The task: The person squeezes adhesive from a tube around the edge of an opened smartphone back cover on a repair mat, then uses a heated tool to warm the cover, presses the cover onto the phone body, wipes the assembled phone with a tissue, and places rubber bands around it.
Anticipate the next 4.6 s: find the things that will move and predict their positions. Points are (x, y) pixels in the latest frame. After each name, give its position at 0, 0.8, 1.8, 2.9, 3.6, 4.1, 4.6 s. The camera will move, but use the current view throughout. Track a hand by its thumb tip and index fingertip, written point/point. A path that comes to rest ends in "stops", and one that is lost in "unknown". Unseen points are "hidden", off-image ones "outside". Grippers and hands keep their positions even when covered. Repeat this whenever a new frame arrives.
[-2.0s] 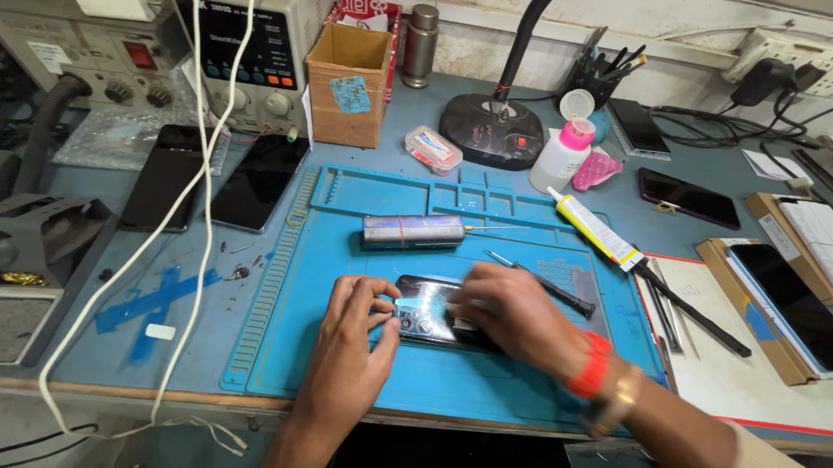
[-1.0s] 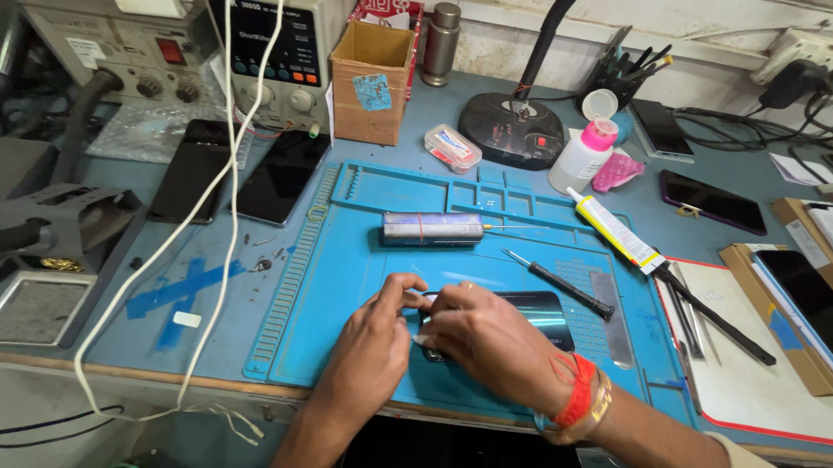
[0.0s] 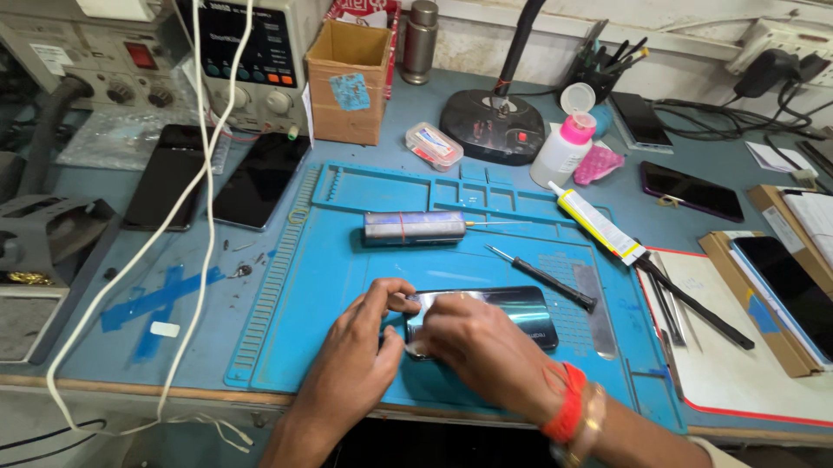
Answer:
glossy dark teal smartphone with white sticker: (484, 319) (477, 319) (475, 320) (467, 321) (488, 308) (475, 323) (475, 323)
white tissue: (415, 347) (459, 359) (553, 319) (423, 292) (396, 360) (579, 295) (583, 306)
left hand: (390, 329)/(405, 293) (432, 346)/(433, 329) (500, 367)/(533, 339) (513, 389)/(525, 346) (530, 406)/(518, 358) (442, 207)/(449, 177) (362, 54)/(370, 49)
right hand: (427, 352)/(422, 345) (482, 369)/(468, 359) (552, 318)/(557, 316) (422, 295)/(424, 285) (409, 364)/(413, 363) (583, 299)/(577, 281) (613, 302)/(622, 290)

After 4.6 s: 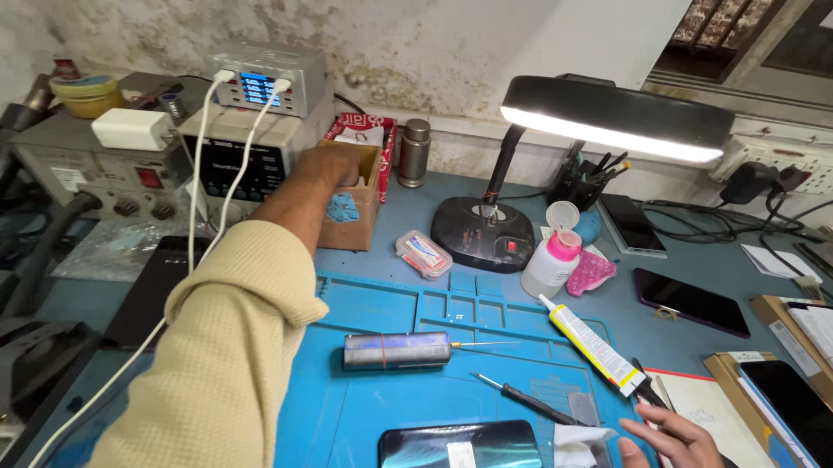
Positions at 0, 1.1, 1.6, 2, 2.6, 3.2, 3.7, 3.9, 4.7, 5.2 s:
glossy dark teal smartphone with white sticker: (459, 451) (459, 451) (459, 451) (459, 451) (450, 460) (449, 464) outside outside outside outside
bunch of colourful rubber bands: hidden hidden (367, 155) (341, 366) outside stops
red rubber band: hidden hidden hidden hidden hidden hidden (279, 436) (303, 460) (291, 447) hidden
left hand: (352, 180)/(361, 172) (372, 172)/(378, 166) (373, 146)/(372, 135) (342, 340)/(350, 333) (293, 415)/(309, 391) (282, 450)/(275, 437) (273, 442)/(277, 422) (302, 460)/(304, 448) (265, 459)/(270, 440) outside/(288, 453)
right hand: (616, 431)/(624, 416) (610, 444)/(611, 431) (610, 436)/(613, 422) (605, 458)/(608, 438) outside/(433, 448) outside/(451, 451) outside/(448, 455) outside/(422, 466) outside/(342, 462) outside/(304, 457)

